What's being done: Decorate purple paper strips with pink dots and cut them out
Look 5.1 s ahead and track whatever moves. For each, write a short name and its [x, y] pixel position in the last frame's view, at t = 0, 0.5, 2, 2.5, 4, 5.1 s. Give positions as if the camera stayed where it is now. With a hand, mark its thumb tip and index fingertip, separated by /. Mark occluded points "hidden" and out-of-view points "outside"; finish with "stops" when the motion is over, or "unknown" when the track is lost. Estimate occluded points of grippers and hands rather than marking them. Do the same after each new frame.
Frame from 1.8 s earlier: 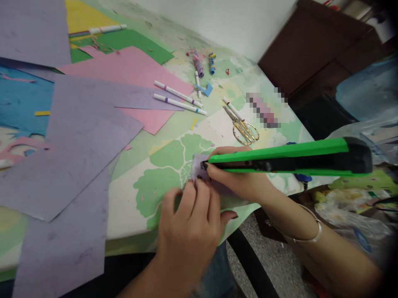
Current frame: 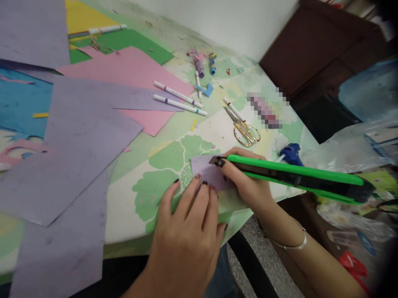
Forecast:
green utility knife: [286, 175] [301, 177] [239, 98] [235, 100] [179, 141] [185, 151]
purple paper strip with pink dots: [215, 175] [226, 175] [166, 70] [163, 74] [168, 49] [168, 50]
left hand: [222, 218]/[219, 193] [207, 169]/[211, 161] [111, 68]/[115, 54] [113, 72]/[122, 45] [132, 87]/[126, 78] [142, 96]/[128, 88]
right hand: [219, 162]/[220, 168] [254, 147]/[245, 143] [205, 66]/[223, 55] [201, 66]/[219, 57] [159, 86]/[160, 77] [149, 98]/[160, 86]

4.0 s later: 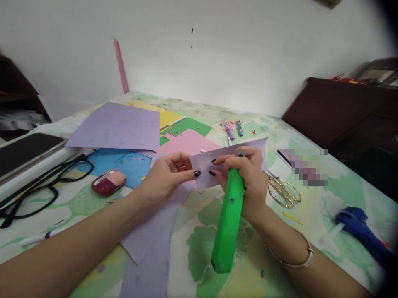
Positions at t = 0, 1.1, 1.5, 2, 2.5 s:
green utility knife: [231, 211] [235, 220] [252, 217] [266, 215] [256, 193]
purple paper strip with pink dots: [224, 155] [223, 154] [220, 160] [208, 156] [209, 201]
left hand: [203, 174]/[198, 167] [207, 177]/[199, 171] [204, 176]/[196, 172] [180, 153]/[181, 151] [189, 167]/[187, 171]
right hand: [216, 171]/[220, 171] [209, 176]/[218, 173] [220, 168]/[232, 163] [243, 157]/[260, 158] [211, 182]/[223, 173]

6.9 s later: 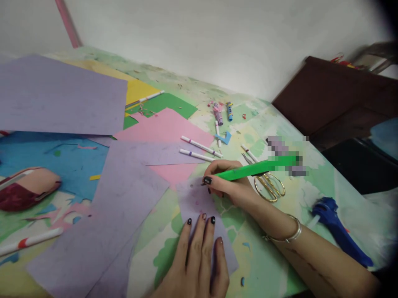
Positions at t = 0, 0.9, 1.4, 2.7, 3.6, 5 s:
green utility knife: [251, 170] [242, 164] [241, 167] [241, 168] [245, 170] [244, 167]
purple paper strip with pink dots: [208, 214] [208, 219] [208, 222] stops
left hand: [218, 271]/[219, 246] [222, 263]/[233, 231] [222, 265]/[233, 233] [222, 262]/[231, 231] [221, 263]/[231, 232] [224, 268]/[232, 234]
right hand: [203, 180]/[206, 184] [195, 181]/[200, 189] [194, 184]/[198, 190] [195, 184]/[199, 189] [195, 186]/[199, 193] [194, 183]/[201, 192]

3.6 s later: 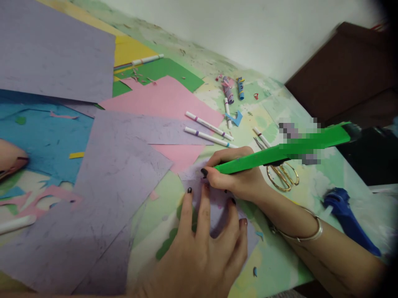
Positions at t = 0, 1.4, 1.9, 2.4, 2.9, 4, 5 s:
green utility knife: [274, 154] [273, 150] [272, 148] [271, 149] [272, 149] [274, 149] [266, 158]
right hand: [205, 172]/[210, 179] [204, 168]/[212, 179] [206, 166]/[215, 176] [204, 166]/[212, 176] [204, 167]/[211, 175] [206, 166]/[214, 176] [216, 180]/[210, 176]

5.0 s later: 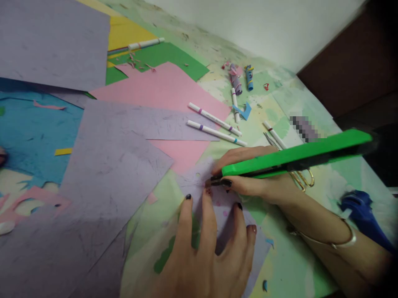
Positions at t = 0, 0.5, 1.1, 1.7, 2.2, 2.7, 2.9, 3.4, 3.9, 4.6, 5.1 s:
green utility knife: [287, 159] [288, 159] [289, 161] [289, 161] [289, 163] [288, 161] [288, 160] [288, 159] [290, 162] [294, 166] [294, 165]
right hand: [224, 183]/[216, 178] [225, 177]/[216, 167] [224, 180]/[215, 170] [224, 181]/[216, 171] [224, 182]/[215, 173] stops

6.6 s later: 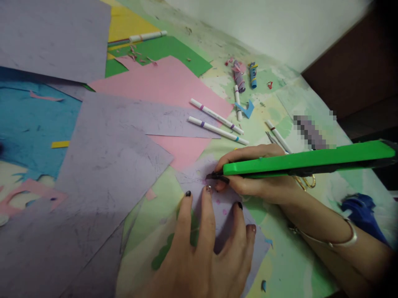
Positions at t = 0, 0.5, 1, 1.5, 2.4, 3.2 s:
green utility knife: [298, 161] [310, 173] [332, 189] [321, 181] [304, 184] [329, 207]
purple paper strip with pink dots: [223, 218] [225, 217] [242, 232] [231, 229] [232, 218] [233, 226]
left hand: [234, 259]/[250, 231] [230, 257]/[252, 229] [239, 272]/[233, 229] [198, 219]/[209, 175] [200, 204]/[194, 179] [203, 215]/[190, 187]
right hand: [224, 177]/[216, 172] [225, 182]/[214, 179] [225, 185]/[215, 181] [225, 186]/[214, 177] [221, 191]/[215, 185] [222, 196]/[212, 190]

